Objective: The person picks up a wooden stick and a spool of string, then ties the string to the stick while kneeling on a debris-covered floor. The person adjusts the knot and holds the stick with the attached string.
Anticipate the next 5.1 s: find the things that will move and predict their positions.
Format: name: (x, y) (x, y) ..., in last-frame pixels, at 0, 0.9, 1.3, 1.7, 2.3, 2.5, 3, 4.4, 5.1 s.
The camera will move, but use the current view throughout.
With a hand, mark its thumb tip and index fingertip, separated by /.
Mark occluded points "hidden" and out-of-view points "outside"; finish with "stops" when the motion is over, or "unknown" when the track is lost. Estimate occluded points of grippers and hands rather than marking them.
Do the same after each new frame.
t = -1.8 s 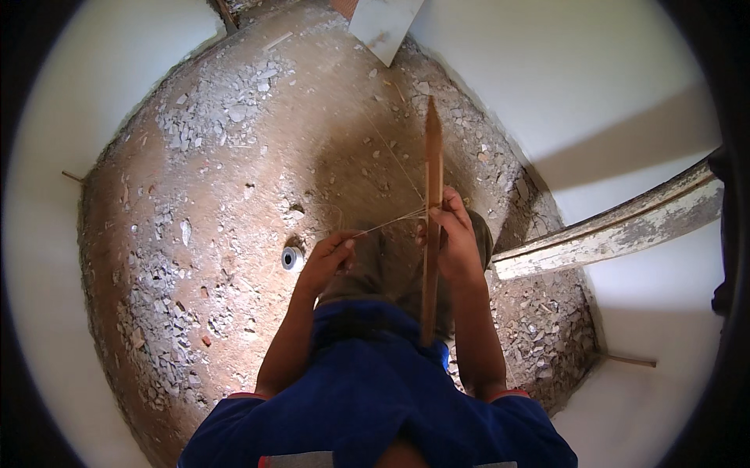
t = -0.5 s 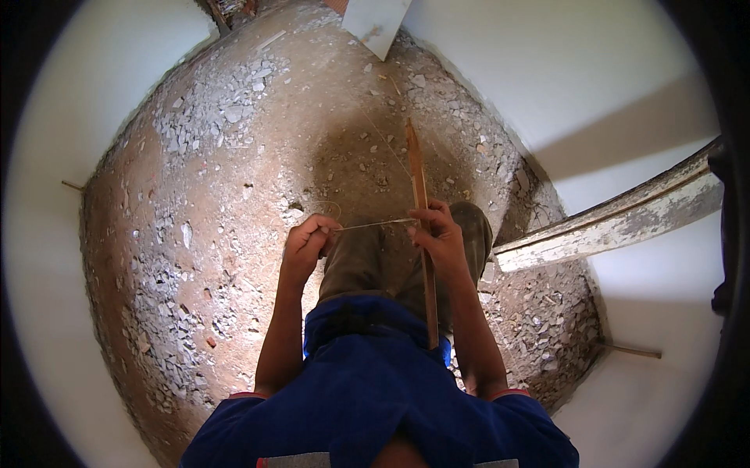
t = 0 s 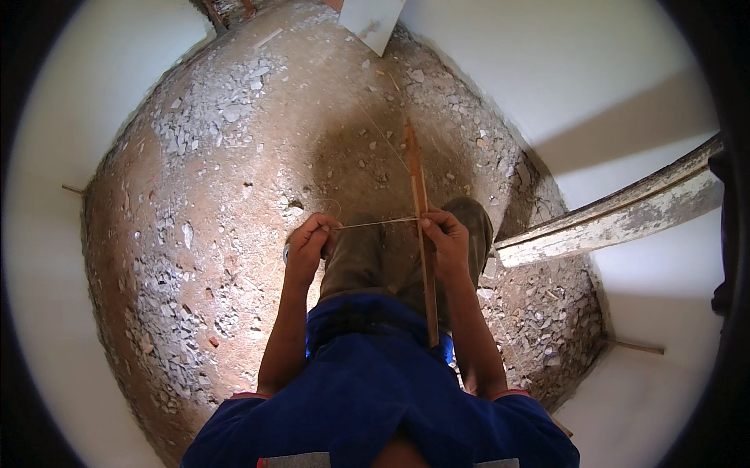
pointed wooden stick: (423, 228) (425, 231) (423, 229) (420, 227) (420, 228) (419, 228) (424, 229) (422, 232) (455, 234)
thin white string: (377, 222) (409, 234) (410, 228) (407, 221) (410, 223) (412, 226) (411, 230) (426, 230) (420, 229)
left hand: (325, 227)/(337, 229) (392, 236)/(392, 228) (398, 239)/(397, 231) (393, 229)/(394, 222) (396, 232)/(398, 223) (400, 234)/(401, 226) (399, 239)/(400, 230) (411, 240)/(417, 235) (373, 234)/(383, 225)
right hand: (424, 221)/(422, 214) (429, 227)/(428, 216) (426, 228)/(424, 217) (418, 231)/(417, 218) (422, 226)/(422, 220) (427, 227)/(423, 222) (435, 226)/(430, 220) (440, 223)/(430, 223) (479, 214)/(473, 227)

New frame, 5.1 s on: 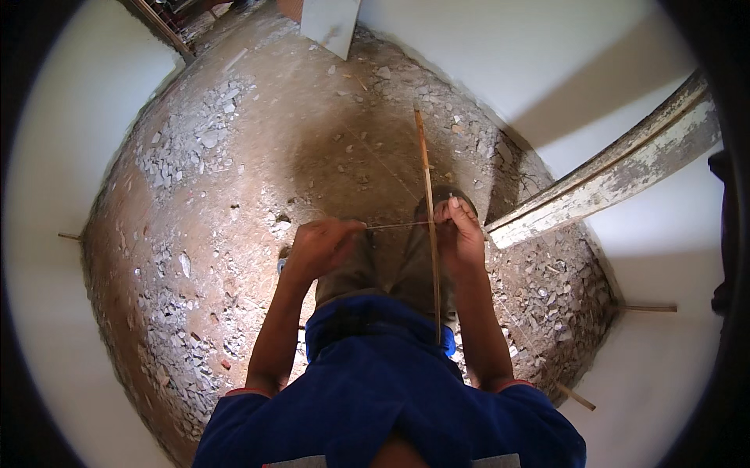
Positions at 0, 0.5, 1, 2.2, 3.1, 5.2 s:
pointed wooden stick: (432, 225) (414, 234) (416, 228) (647, 350) outside outside
thin white string: (396, 225) (377, 221) (378, 222) (543, 255) (557, 432) outside
left hand: (351, 237)/(359, 227) (331, 221)/(338, 212) (332, 226)/(340, 218) (380, 181)/(384, 177) (498, 187)/(503, 184) (476, 374)/(490, 362)
right hand: (454, 200)/(450, 215) (435, 207)/(425, 217) (435, 202)/(425, 212) (664, 328)/(662, 311) outside outside

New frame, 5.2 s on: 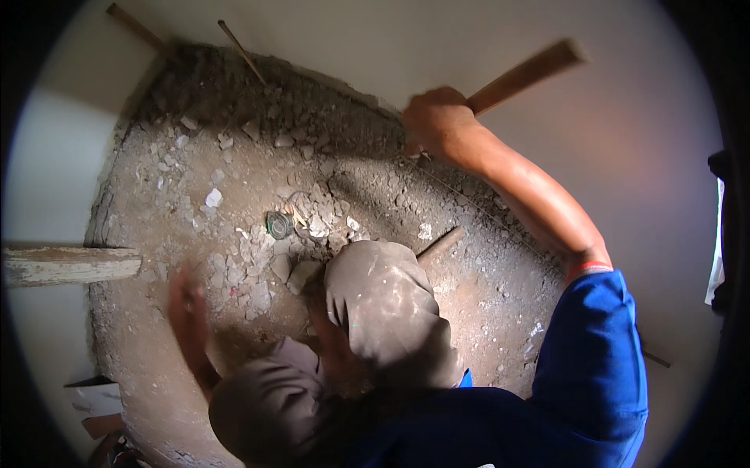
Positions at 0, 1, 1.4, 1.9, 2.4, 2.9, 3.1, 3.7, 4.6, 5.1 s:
pointed wooden stick: (475, 105) (107, 166) (130, 149) (125, 197) (149, 142) (166, 137) (174, 131) (185, 145) (206, 206) (266, 124)
thin white string: (445, 185) (432, 246) (424, 277) (233, 286) (225, 273) (217, 261) (229, 272) hidden hidden hidden
wooden-handled hammer: (438, 247) (447, 277) (487, 42) (488, 54) (444, 75) (450, 123) (427, 58) (455, 172) hidden hidden
left hand: (196, 295)/(184, 275) (71, 147)/(93, 127) (105, 106)/(134, 102) (117, 162)/(132, 157) (152, 125)/(152, 128) (174, 131)/(168, 128) (189, 121)/(181, 124) (200, 127)/(183, 135) (235, 250)/(215, 184) (185, 433)/(173, 427)
right hand: (424, 135)/(425, 128) (462, 294)/(465, 281) (469, 107)/(489, 74) (492, 119)/(504, 85) (481, 138)/(486, 119) (478, 153)/(483, 129) (447, 118)/(450, 99) (473, 190)/(477, 179) (249, 158)/(237, 115) (246, 140)/(241, 123)

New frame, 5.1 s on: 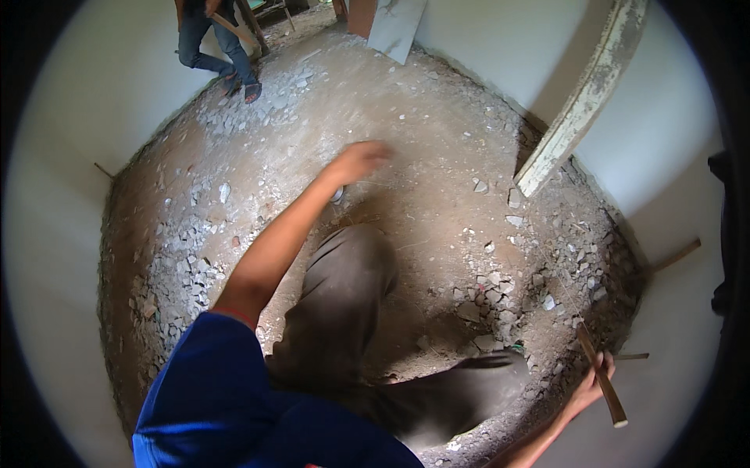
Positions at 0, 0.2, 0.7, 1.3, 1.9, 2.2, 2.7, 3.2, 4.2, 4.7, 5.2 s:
pointed wooden stick: (600, 372) (598, 389) (552, 365) (565, 332) (592, 427) (545, 451) (538, 454) (550, 429) (563, 434) (568, 445) outside
thin white string: hidden hidden (500, 214) (514, 216) (557, 386) (541, 401) (519, 420) (519, 415) (529, 419) (520, 435) (510, 449)
spool of string: (336, 194) (336, 194) (313, 156) (268, 98) hidden hidden hidden hidden hidden hidden hidden
left hand: (381, 164)/(390, 152) (307, 211)/(295, 205) (327, 162)/(310, 155) (444, 211)/(456, 201) (456, 331)/(474, 320) (415, 363)/(448, 352) (420, 406)/(441, 379) (514, 415)/(534, 401) (588, 444)/(575, 451) (599, 447)/(571, 462) outside
right hand: (598, 360)/(605, 355) (595, 379)/(599, 374) (587, 348)/(594, 349) (580, 310)/(587, 310) (590, 415)/(594, 410) (541, 440)/(542, 436) (535, 440)/(537, 437) (535, 427)/(537, 425) (529, 425)/(535, 425) (535, 435)/(543, 431) (533, 444)/(539, 441)

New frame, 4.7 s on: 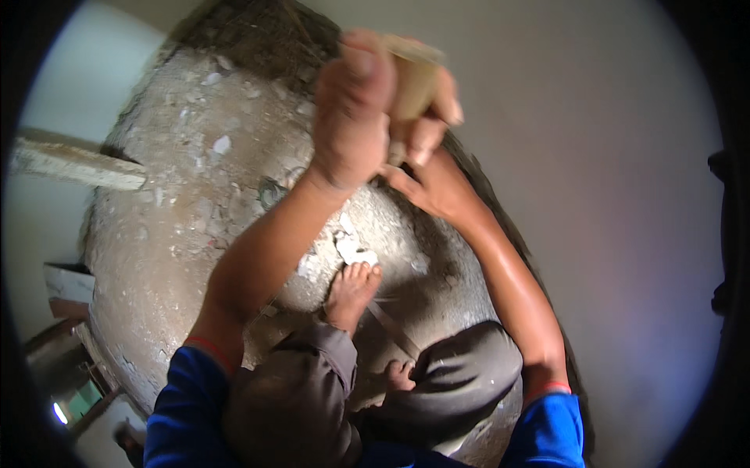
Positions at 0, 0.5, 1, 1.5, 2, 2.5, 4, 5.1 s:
pointed wooden stick: (404, 111) (469, 197) (678, 79) (551, 119) (534, 147) (519, 149) (470, 180) (484, 219)
thin white string: (394, 197) (426, 211) (456, 223) (440, 200) (420, 186) (429, 181) (405, 248) (392, 220)
left hand: (310, 50)/(438, 114) (501, 281)/(485, 220) (706, 217)/(658, 150) (645, 91)/(616, 135) (596, 205)/(599, 155) (598, 199)/(580, 152) (378, 257)/(395, 253) (392, 248)/(403, 249)
right hand: (389, 176)/(394, 151) (403, 184)/(408, 162) (461, 151)/(478, 133) (460, 135)/(475, 124) (464, 158)/(477, 147) (475, 166)/(479, 160) (422, 182)/(416, 149) (475, 234)/(470, 214)

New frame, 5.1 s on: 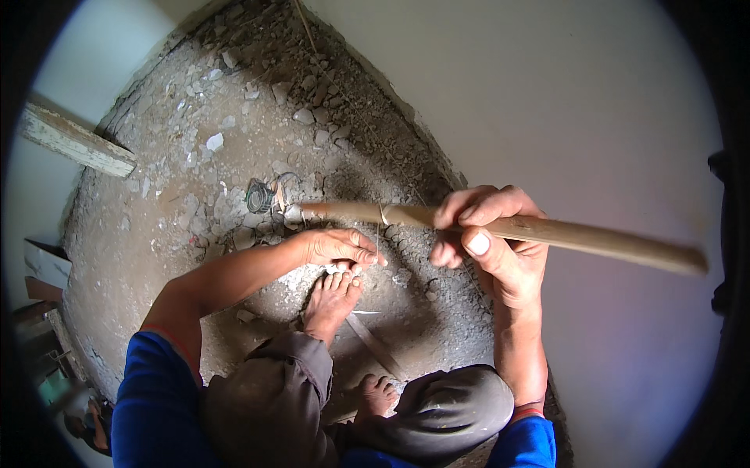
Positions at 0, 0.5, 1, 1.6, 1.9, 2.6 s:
pointed wooden stick: (480, 222) (487, 190) (515, 176) (514, 176) (515, 166) (486, 149)
thin white string: (382, 228) (428, 209) (445, 193) (434, 220) (426, 210) (416, 210)
left hand: (377, 260)/(387, 263) (425, 244)/(425, 249) (432, 224)/(445, 226) (394, 249)/(409, 244) (373, 236)/(392, 229) (456, 194)/(467, 134)
right hand: (472, 236)/(466, 218) (439, 181)/(439, 174) (480, 163)/(481, 162) (472, 174)/(474, 171) (467, 168)/(470, 170) (459, 170)/(468, 161)

